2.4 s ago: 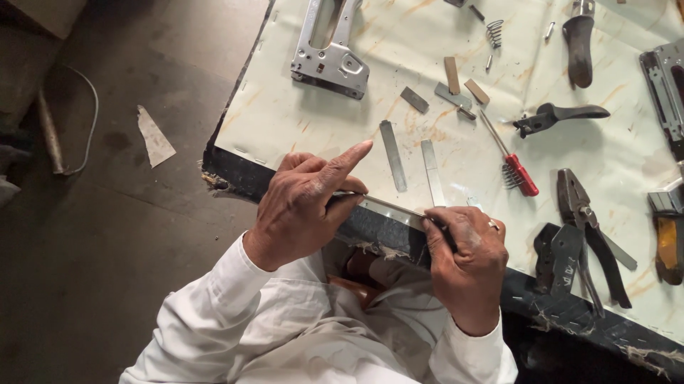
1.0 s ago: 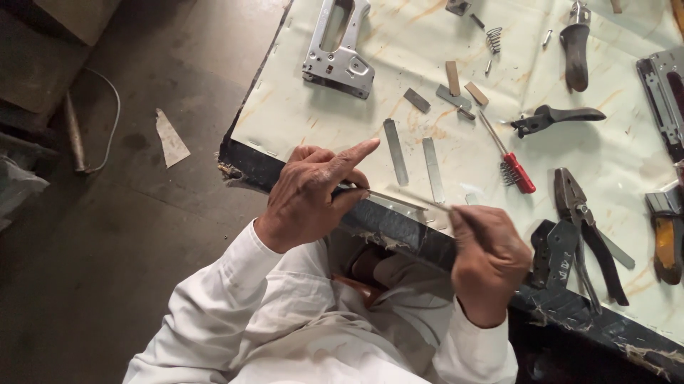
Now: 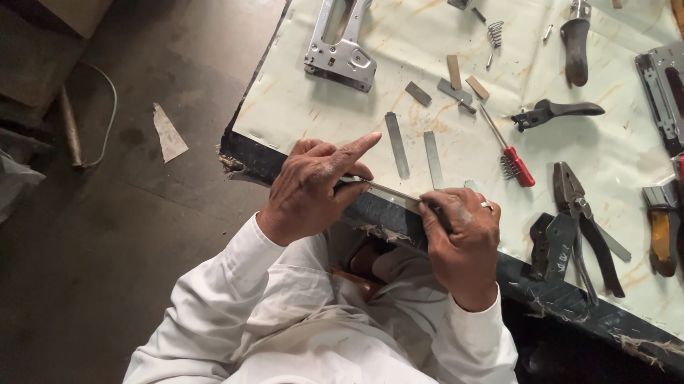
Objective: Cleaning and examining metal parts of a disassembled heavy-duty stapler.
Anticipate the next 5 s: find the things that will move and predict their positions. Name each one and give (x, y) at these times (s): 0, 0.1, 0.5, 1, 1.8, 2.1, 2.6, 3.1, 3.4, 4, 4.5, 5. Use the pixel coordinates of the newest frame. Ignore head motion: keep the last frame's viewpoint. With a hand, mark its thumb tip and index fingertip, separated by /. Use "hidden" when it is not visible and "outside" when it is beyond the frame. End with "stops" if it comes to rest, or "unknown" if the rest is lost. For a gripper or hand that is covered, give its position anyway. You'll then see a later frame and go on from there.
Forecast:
flat steel strip: (383, 193) (383, 193) (386, 194) (389, 196) (395, 193) (393, 195) (390, 196) (393, 193) (394, 191) (391, 195) (396, 190) (395, 187)
shiny flat steel strip: (397, 193) (397, 193) (399, 195) (400, 200) (464, 163) stops
greenish shiny steel strip: (470, 185) (470, 185) (470, 185) (470, 185) (479, 198) (478, 200) (475, 205) (472, 198) (453, 197) (467, 208) (410, 188) (407, 187)
left hand: (366, 189)/(378, 132) (366, 190)/(377, 132) (365, 185)/(375, 130) (366, 185)/(379, 132) (370, 181)/(374, 179) (372, 183)/(373, 180) (370, 184)/(370, 180) (370, 181)/(371, 177) (370, 179)/(371, 176) (373, 185)/(375, 178) (373, 179)/(375, 173) (372, 177)/(374, 171)
right hand: (419, 211)/(422, 198) (422, 208)/(423, 199) (422, 211)/(428, 203) (428, 216)/(435, 212) (495, 210)/(502, 206) (486, 216)/(496, 211) (485, 218)/(490, 209) (480, 218)/(471, 194) (458, 199)/(463, 189) (432, 200)/(434, 183) (431, 206)/(432, 195) (429, 204)/(431, 195)

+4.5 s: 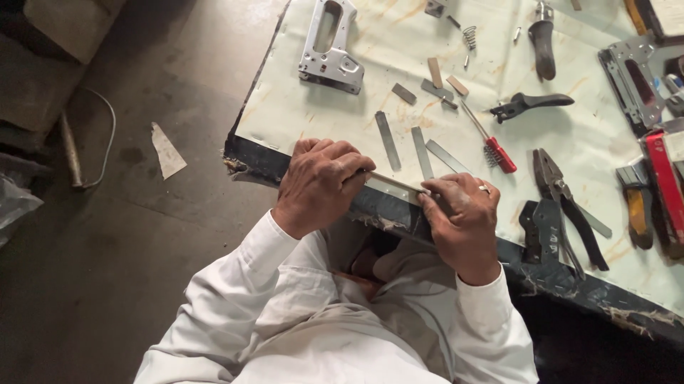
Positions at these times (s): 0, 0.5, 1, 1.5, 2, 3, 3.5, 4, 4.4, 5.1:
greenish shiny steel strip: (402, 182) (399, 182) (399, 182) (399, 182) (410, 182) (402, 183) (416, 191) (404, 188) stops
right hand: (422, 197)/(423, 187) (421, 196)/(421, 187) (421, 196)/(421, 185) (420, 196)/(420, 188) (435, 194)/(437, 185) (422, 196)/(429, 185) (411, 200)/(416, 188) (418, 198)/(419, 188) stops

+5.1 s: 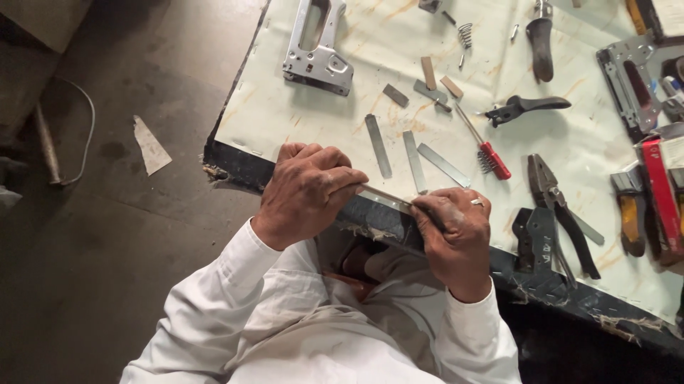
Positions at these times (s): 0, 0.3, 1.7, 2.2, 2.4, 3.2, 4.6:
greenish shiny steel strip: (393, 198) (402, 200) hidden hidden hidden hidden (494, 237)
gray flat steel strip: (415, 162) (415, 162) (415, 162) (415, 162) (415, 162) (387, 148) (390, 200)
right hand: (415, 209)/(417, 201) (427, 198)/(430, 190) (449, 194)/(453, 189) (427, 169)/(437, 162) (428, 169)/(435, 162) (418, 166)/(426, 159) (410, 211)/(411, 202)

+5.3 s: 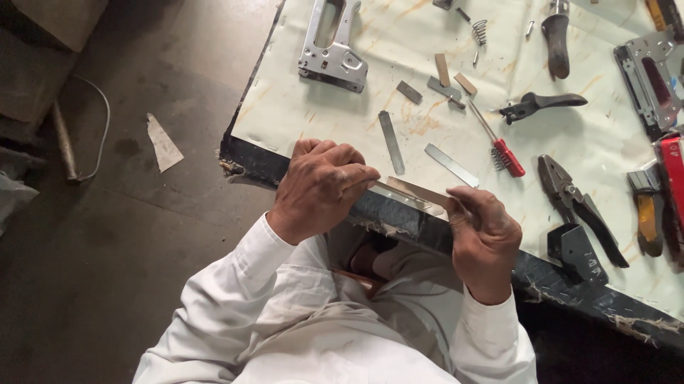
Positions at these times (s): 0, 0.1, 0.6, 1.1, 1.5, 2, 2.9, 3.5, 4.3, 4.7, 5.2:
greenish shiny steel strip: (506, 231) (506, 231) (506, 231) (506, 231) (506, 231) (504, 226) (499, 219) (511, 206) (528, 207) stops
dark flat steel strip: (391, 143) (391, 143) (391, 143) (391, 143) (391, 143) (391, 143) (391, 143) (391, 143) (388, 132) (375, 145) (410, 170)
gray flat steel strip: (419, 192) (417, 190) (401, 190) (401, 192) (402, 193) (419, 199) (458, 157) stops
right hand: (444, 205)/(447, 195) (448, 206)/(448, 194) (428, 202)/(423, 192) (421, 206)/(421, 196) (423, 205)/(424, 197) (445, 210)/(452, 206) (517, 229)/(524, 217) (527, 224)/(530, 213) (401, 154)/(405, 144) (380, 138)/(391, 129) (439, 174)/(440, 165)

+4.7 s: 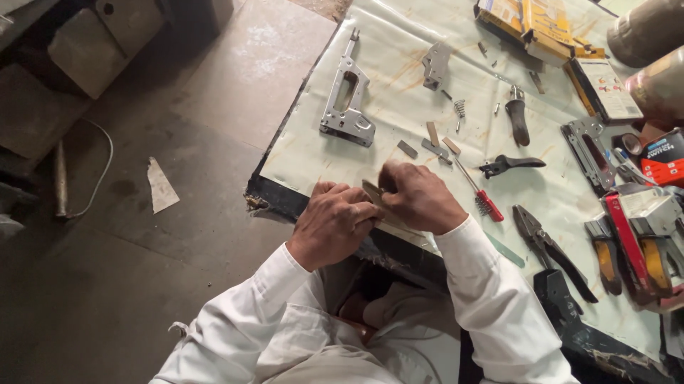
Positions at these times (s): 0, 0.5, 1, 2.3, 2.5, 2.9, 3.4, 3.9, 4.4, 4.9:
flat steel strip: (393, 225) (396, 228) (397, 230) (395, 228) (395, 226) (397, 225) (408, 216) stops
dark flat steel strip: (376, 195) (404, 218) (401, 224) (399, 229) (400, 228) (401, 228) (409, 222) stops
left hand: (377, 221)/(379, 218) (378, 222)/(378, 216) (377, 225)/(382, 206) (377, 220)/(378, 216) (377, 219)/(376, 216) (378, 218)/(378, 213) (397, 198)/(398, 192) (402, 199)/(401, 196) (399, 199)/(399, 196) (397, 203)/(399, 196)
right hand: (381, 190)/(389, 184) (429, 223)/(429, 215) (427, 234)/(423, 223) (422, 242)/(421, 235) (422, 240)/(420, 233) (421, 238)/(422, 230) (425, 242)/(432, 234) (424, 245)/(428, 236) (422, 243)/(422, 233) (426, 243)/(422, 236)

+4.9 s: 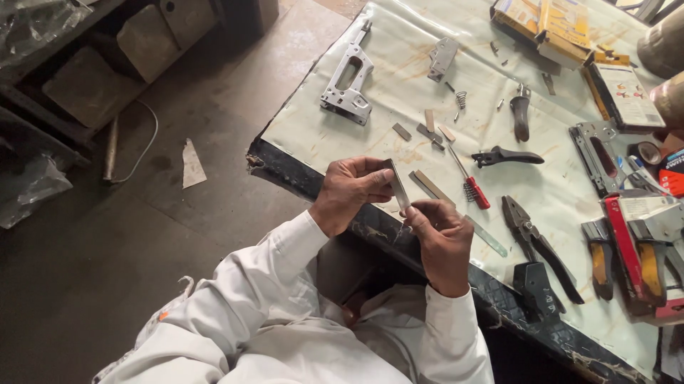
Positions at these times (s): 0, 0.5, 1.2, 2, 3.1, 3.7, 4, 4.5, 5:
left hand: (387, 171)/(391, 168) (384, 169)/(387, 166) (384, 171)/(382, 164) (380, 162)/(387, 155) (386, 166)/(391, 166) (386, 166)/(391, 168) (386, 165)/(391, 169) (387, 165)/(391, 174) (389, 172)/(393, 176)
right hand: (410, 211)/(409, 206) (432, 206)/(434, 197) (428, 205)/(422, 198) (403, 203)/(407, 193) (399, 216)/(410, 207) (402, 215)/(414, 210) (403, 215)/(409, 213) (405, 213)/(411, 210) (478, 225)/(487, 221)

